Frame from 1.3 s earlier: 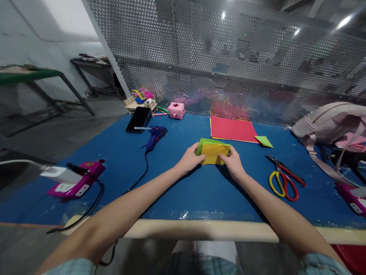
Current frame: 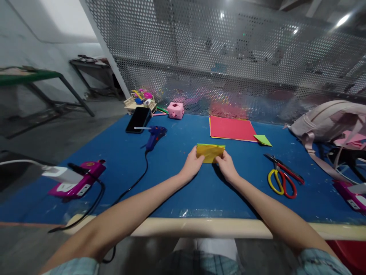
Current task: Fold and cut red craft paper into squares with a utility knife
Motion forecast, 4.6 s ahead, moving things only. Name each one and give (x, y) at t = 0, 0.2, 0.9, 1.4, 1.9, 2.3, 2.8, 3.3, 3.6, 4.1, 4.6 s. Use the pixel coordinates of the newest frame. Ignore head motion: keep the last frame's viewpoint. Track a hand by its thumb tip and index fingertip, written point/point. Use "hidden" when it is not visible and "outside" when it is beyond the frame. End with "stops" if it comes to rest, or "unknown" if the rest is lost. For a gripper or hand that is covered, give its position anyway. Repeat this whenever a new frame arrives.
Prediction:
stack of yellow and green paper squares: (210, 153) (202, 145) (192, 139) (188, 138) stops
red craft paper sheet: (232, 128) (232, 128) (232, 128) (232, 128) (231, 127) (225, 126) (221, 151) (226, 162) (232, 168) (232, 175) (231, 175)
left hand: (202, 156)/(205, 147) (195, 149)/(197, 142) (185, 136)/(185, 129) (214, 134)/(213, 130) (214, 134)/(213, 131) (212, 126)/(211, 125) (205, 140)/(207, 135) (203, 147)/(209, 143) (202, 156)/(207, 156) (192, 163)/(194, 165) (188, 166)/(188, 167)
right hand: (217, 157)/(213, 151) (215, 156)/(211, 151) (234, 142)/(234, 137) (235, 142)/(236, 138) (223, 138)/(224, 135) (223, 131)/(224, 128) (223, 163)/(220, 160) (223, 141)/(228, 144) (230, 150)/(227, 148) (233, 176)/(226, 178) (236, 183)/(231, 185)

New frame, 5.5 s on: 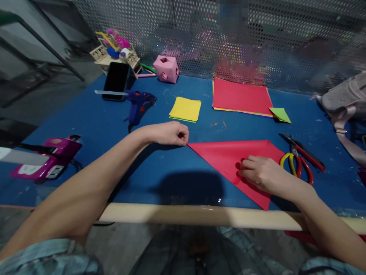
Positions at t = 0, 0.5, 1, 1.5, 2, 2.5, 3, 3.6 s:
left hand: (185, 144)/(183, 145) (183, 144)/(183, 146) (182, 143)/(183, 146) (201, 141)/(203, 142) (208, 164)/(205, 166) (218, 162)/(209, 156) (216, 160)/(214, 155) (217, 161)/(209, 150)
right hand: (241, 176)/(240, 178) (241, 177)/(242, 179) (245, 179)/(242, 182) (245, 182)/(240, 181) (246, 182)/(240, 181) (236, 171)/(234, 169) (221, 164)/(213, 151) (246, 151)/(258, 138)

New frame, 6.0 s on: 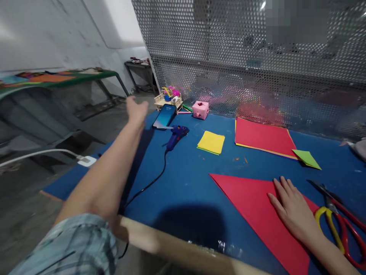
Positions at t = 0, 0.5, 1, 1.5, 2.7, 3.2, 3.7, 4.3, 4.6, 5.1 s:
red craft paper sheet: (265, 206) (269, 208) (268, 210) (272, 213) (268, 201) (264, 202) (271, 162) (266, 171) (239, 213) (251, 190)
red and black utility knife: (346, 211) (346, 211) (346, 211) (326, 196) (328, 193) (336, 200) (341, 200) stops
scissors with red and yellow handles: (336, 222) (336, 222) (336, 222) (332, 229) (337, 218) (352, 221) (361, 229) stops
right hand: (271, 197)/(274, 181) (270, 194)/(272, 180) (266, 195)/(269, 179) (319, 198)/(312, 187) (328, 199)/(325, 192) (334, 200)/(335, 199) (325, 181)/(307, 174) (301, 194)/(297, 189) (274, 224)/(264, 216) (272, 217)/(268, 218)

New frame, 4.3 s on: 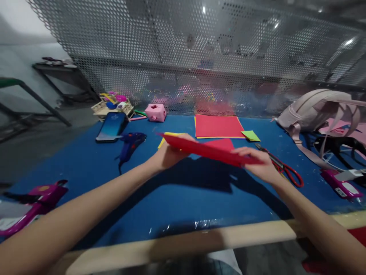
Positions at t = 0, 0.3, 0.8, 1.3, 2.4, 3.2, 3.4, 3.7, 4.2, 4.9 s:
red craft paper sheet: (213, 150) (204, 193) (211, 171) (204, 169) (205, 169) stops
left hand: (196, 149)/(193, 145) (175, 187)/(184, 182) (183, 181)/(186, 183) (180, 179)/(177, 180) (179, 177)/(172, 181) (178, 177)/(172, 181) (177, 177)/(175, 173) (175, 177)/(180, 171) (184, 182)/(200, 181) (158, 188)/(169, 186)
right hand: (238, 159)/(237, 157) (231, 189)/(224, 187) (228, 185)/(227, 187) (224, 176)/(229, 181) (226, 177)/(228, 181) (226, 179)/(227, 179) (227, 179)/(226, 174) (227, 178)/(224, 166) (220, 182)/(203, 182) (244, 187)/(233, 182)

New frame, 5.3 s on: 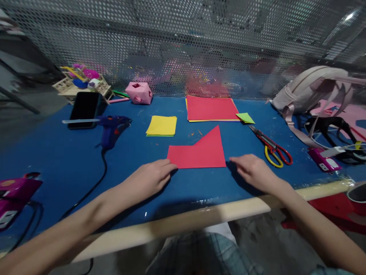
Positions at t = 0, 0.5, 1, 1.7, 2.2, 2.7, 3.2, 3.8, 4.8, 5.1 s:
red and black utility knife: (264, 138) (263, 136) (242, 150) (245, 171) (241, 171) (241, 165) (253, 166) (253, 166) (246, 161) (246, 160)
left hand: (169, 172)/(177, 171) (199, 156)/(199, 143) (199, 152)/(197, 142) (195, 151)/(197, 145) (216, 179)/(221, 165) (194, 198)/(200, 176) (202, 199)/(204, 176) (192, 194)/(187, 174) (208, 168)/(207, 149) (209, 167)/(207, 146)
right hand: (239, 165)/(230, 158) (267, 140)/(267, 138) (246, 156)/(244, 148) (251, 177)/(244, 168) (238, 179)/(235, 166) (242, 167)/(233, 161) (207, 190)/(206, 170) (192, 189)/(192, 172) (256, 167)/(253, 161) (252, 166)/(251, 161)

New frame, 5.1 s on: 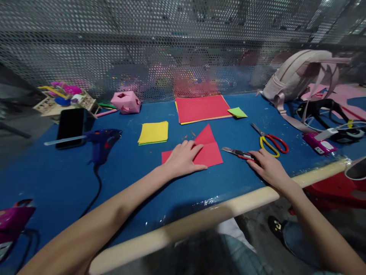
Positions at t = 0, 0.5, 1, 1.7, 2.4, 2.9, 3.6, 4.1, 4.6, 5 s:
red and black utility knife: (242, 154) (237, 155) (243, 165) (242, 166) (242, 168) (242, 169) (240, 170) (239, 171) (237, 174) (235, 175)
left hand: (206, 167)/(202, 146) (204, 154)/(200, 141) (204, 160)/(207, 155) stops
right hand: (249, 160)/(248, 154) (243, 160)/(240, 153) (252, 170)/(245, 161) (252, 172)/(245, 164) (252, 174)/(245, 165) (252, 175)/(244, 166) (250, 177)/(242, 167) (249, 177)/(240, 167) (249, 182)/(240, 170) (246, 183)/(237, 171)

